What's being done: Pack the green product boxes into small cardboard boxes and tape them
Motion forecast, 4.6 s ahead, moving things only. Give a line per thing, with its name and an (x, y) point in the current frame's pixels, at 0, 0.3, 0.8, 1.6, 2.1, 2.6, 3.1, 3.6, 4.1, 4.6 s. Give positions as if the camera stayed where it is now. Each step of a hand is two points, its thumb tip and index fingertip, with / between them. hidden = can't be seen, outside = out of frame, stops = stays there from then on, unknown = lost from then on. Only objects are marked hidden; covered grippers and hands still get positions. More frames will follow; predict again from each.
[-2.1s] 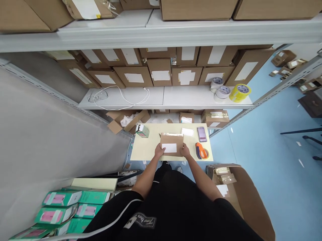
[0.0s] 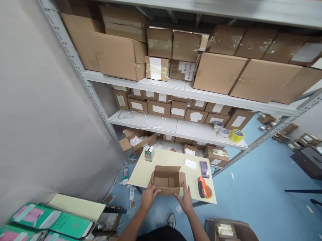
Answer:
small brown cardboard box: (167, 180) (154, 188) (128, 200) outside outside hidden hidden outside outside (163, 195)
bunch of white packing paper: hidden hidden hidden hidden hidden hidden hidden outside outside (161, 200)
left hand: (158, 190)/(156, 193) (143, 204)/(140, 208) (120, 225)/(116, 232) outside unknown
right hand: (176, 194)/(180, 182) (162, 201)/(170, 184) (143, 211)/(146, 189) outside outside outside outside outside outside (176, 199)/(175, 183)

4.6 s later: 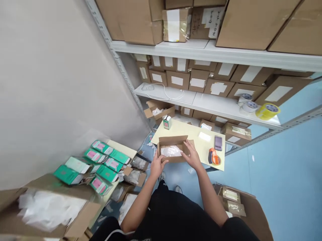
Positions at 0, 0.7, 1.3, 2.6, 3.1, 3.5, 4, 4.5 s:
small brown cardboard box: (173, 149) (180, 129) (179, 129) (181, 130) (181, 131) (180, 138) (168, 160) (120, 200)
green product box: (167, 123) (167, 123) (166, 120) (181, 131) (180, 130) (181, 140) (169, 162) (122, 203)
bunch of white packing paper: (171, 151) (177, 128) (178, 129) hidden hidden hidden hidden hidden
left hand: (167, 161)/(166, 159) (174, 135)/(174, 134) (164, 117)/(162, 113) (176, 130)/(177, 125) (175, 139)/(176, 137) (175, 147)/(175, 147) (164, 173)/(164, 173) (127, 216)/(127, 214)
right hand: (182, 152)/(183, 142) (180, 128)/(183, 123) (166, 117)/(170, 117) (188, 129)/(196, 129) (184, 135)/(190, 131) (189, 141)/(193, 134) (183, 160)/(184, 150) (131, 188)/(129, 177)

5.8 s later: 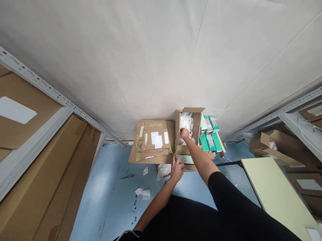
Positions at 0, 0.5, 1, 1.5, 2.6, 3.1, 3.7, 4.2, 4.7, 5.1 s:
small brown cardboard box: (189, 159) (189, 159) (199, 159) (244, 178) (302, 199) (294, 196) (288, 197) (291, 196) (288, 196) (290, 200)
green product box: (187, 159) (189, 160) (198, 163) (243, 182) (300, 192) (293, 187) (289, 193) hidden hidden hidden
bunch of white packing paper: hidden (192, 133) (200, 161) (252, 183) (307, 201) (301, 198) (294, 200) (294, 195) hidden hidden
left hand: (184, 169)/(185, 169) (184, 169)/(184, 169) (195, 172)/(195, 172) (236, 189)/(236, 189) (279, 192)/(284, 192) (279, 178)/(277, 175) (272, 189)/(281, 188) (286, 189)/(286, 182) (286, 189)/(294, 192) (288, 201)/(293, 197)
right hand: (180, 132)/(179, 131) (194, 132)/(193, 132) (202, 169)/(200, 162) (258, 196)/(260, 186) (319, 222)/outside (309, 219)/(320, 223) (301, 214)/(306, 219) (297, 210)/(303, 213) (296, 210)/(312, 219) (301, 217)/(300, 214)

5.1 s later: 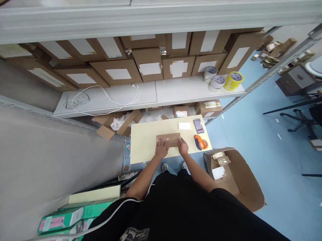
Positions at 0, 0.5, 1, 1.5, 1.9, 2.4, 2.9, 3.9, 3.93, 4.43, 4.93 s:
small brown cardboard box: (169, 141) (178, 139) (177, 138) (178, 139) (179, 139) (181, 142) (181, 141) (178, 140) stops
orange and blue tape dispenser: (200, 142) (198, 140) (197, 140) (193, 131) (185, 137) stops
left hand: (169, 147)/(166, 138) (180, 150)/(177, 137) (178, 153)/(175, 137) (181, 153)/(176, 137) (181, 151)/(176, 137) (182, 133)/(181, 136) (182, 135)/(180, 136) (166, 136)/(165, 139) (166, 136)/(166, 139) (167, 136)/(166, 139) (162, 136)/(164, 137)
right hand: (178, 142)/(176, 138) (198, 141)/(198, 137) (198, 145)/(199, 141) (196, 138)/(195, 135) (189, 139)/(189, 138) (189, 141)/(189, 140) (188, 142)/(188, 141) (181, 138)/(183, 138) stops

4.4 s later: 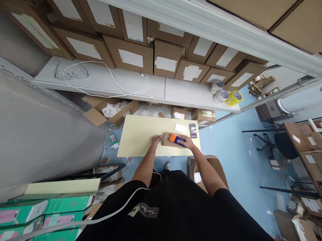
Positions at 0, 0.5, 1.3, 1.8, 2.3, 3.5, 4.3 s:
small brown cardboard box: (173, 141) (173, 141) (173, 141) (173, 141) (173, 141) (159, 137) (164, 137)
orange and blue tape dispenser: (177, 139) (178, 139) (176, 140) (176, 140) (174, 140) (171, 138) (189, 144)
left hand: (163, 135)/(162, 137) (160, 134)/(161, 135) (159, 136)/(158, 139) (163, 138)/(163, 138) (169, 144)/(168, 134) (150, 135)/(147, 129) (159, 131)/(158, 129)
right hand: (178, 141)/(179, 141) (178, 140)/(180, 141) (176, 141)/(179, 142) (176, 141)/(179, 142) (175, 140)/(178, 141) (169, 136)/(175, 139) (188, 142)/(192, 145)

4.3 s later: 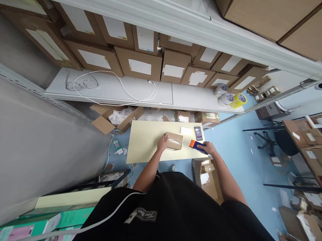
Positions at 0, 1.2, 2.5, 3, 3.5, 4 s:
orange and blue tape dispenser: (198, 147) (197, 147) (193, 144) (181, 146) (190, 144) (189, 144)
left hand: (168, 135)/(166, 133) (164, 139)/(161, 135) (170, 138)/(166, 135) (170, 138)/(165, 135) (169, 138)/(166, 135) (167, 143)/(161, 132)
right hand: (197, 145)/(202, 148) (194, 146)/(198, 147) (193, 144)/(197, 144) (181, 145)/(184, 144) (185, 144)/(183, 143) (181, 147)/(180, 141)

